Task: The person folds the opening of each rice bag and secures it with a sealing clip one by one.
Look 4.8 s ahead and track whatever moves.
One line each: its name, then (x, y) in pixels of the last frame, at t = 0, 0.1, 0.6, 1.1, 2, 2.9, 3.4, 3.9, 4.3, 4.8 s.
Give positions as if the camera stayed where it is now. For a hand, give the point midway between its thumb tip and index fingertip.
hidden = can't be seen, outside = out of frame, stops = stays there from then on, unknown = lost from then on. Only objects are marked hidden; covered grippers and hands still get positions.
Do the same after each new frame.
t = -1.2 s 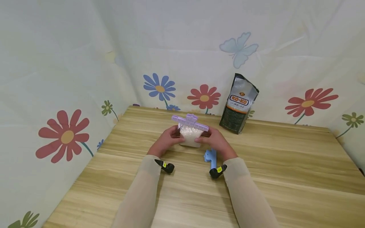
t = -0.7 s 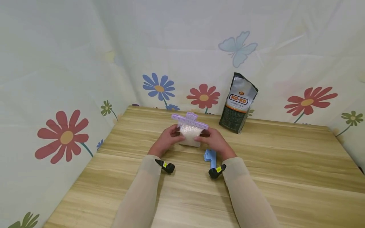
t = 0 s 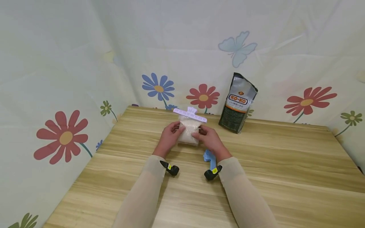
left hand: (180, 124) (179, 123) (178, 125) (181, 128) (179, 126) (180, 124) (186, 123) (196, 119) (202, 118) (209, 114)
right hand: (189, 128) (190, 129) (189, 132) (190, 133) (189, 132) (190, 131) (197, 125) (207, 120) (213, 118) (220, 115)

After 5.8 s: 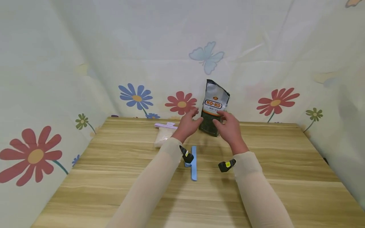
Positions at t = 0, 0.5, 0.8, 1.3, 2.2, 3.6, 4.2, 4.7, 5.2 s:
green and silver KO-KO rice bag: (213, 110) (213, 110) (214, 110) (214, 110) (210, 115) (213, 126) (210, 129) (192, 129) (177, 130)
left hand: (196, 113) (198, 109) (201, 107) (202, 107) (198, 100) (202, 104) (195, 105) (178, 103) (162, 103)
right hand: (211, 116) (216, 112) (218, 110) (221, 107) (218, 108) (222, 110) (219, 111) (201, 111) (187, 112)

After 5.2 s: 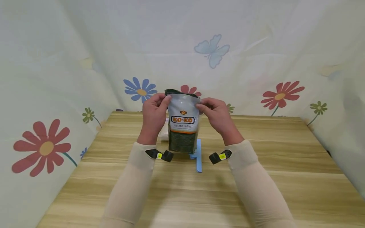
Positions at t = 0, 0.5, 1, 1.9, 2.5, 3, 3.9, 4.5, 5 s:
green and silver KO-KO rice bag: (183, 124) (178, 128) (184, 130) (183, 130) (180, 130) stops
left hand: (168, 97) (165, 103) (168, 107) (171, 108) (166, 107) (166, 107) (166, 106) (170, 107) (172, 109)
right hand: (193, 106) (188, 112) (192, 113) (189, 112) (186, 111) (186, 111) (184, 113) (182, 115) (182, 111)

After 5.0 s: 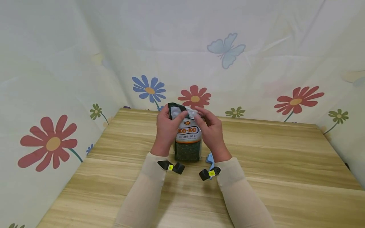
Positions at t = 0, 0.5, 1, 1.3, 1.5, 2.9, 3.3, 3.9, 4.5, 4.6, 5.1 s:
left hand: (181, 110) (181, 111) (179, 108) (176, 108) (177, 108) (184, 117) stops
right hand: (191, 113) (188, 115) (187, 117) (186, 118) (186, 118) (192, 117) (190, 114) (190, 114) (198, 113) (200, 114) (202, 120)

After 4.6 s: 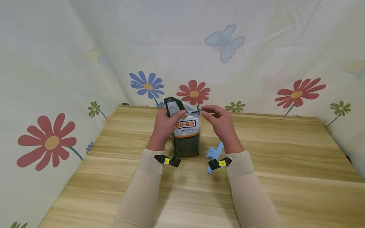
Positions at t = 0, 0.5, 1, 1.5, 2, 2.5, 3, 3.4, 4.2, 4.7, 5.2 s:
right hand: (198, 110) (201, 116) (202, 125) (201, 129) (201, 138) (202, 145) (203, 149) (205, 151) (207, 151) (207, 149) (208, 147)

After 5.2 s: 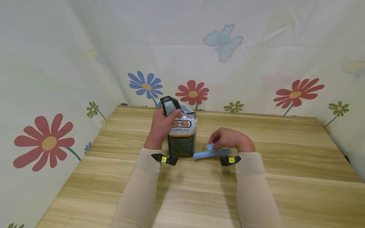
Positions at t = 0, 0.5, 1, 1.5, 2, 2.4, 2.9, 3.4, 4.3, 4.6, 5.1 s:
blue sealing clip: (212, 153) (212, 150) (210, 151) (208, 146) (209, 139) (209, 137) (210, 132) (212, 130) (214, 125) stops
right hand: (207, 147) (205, 144) (204, 145) (205, 140) (206, 135) (207, 132) (209, 128) (210, 125) (214, 121) stops

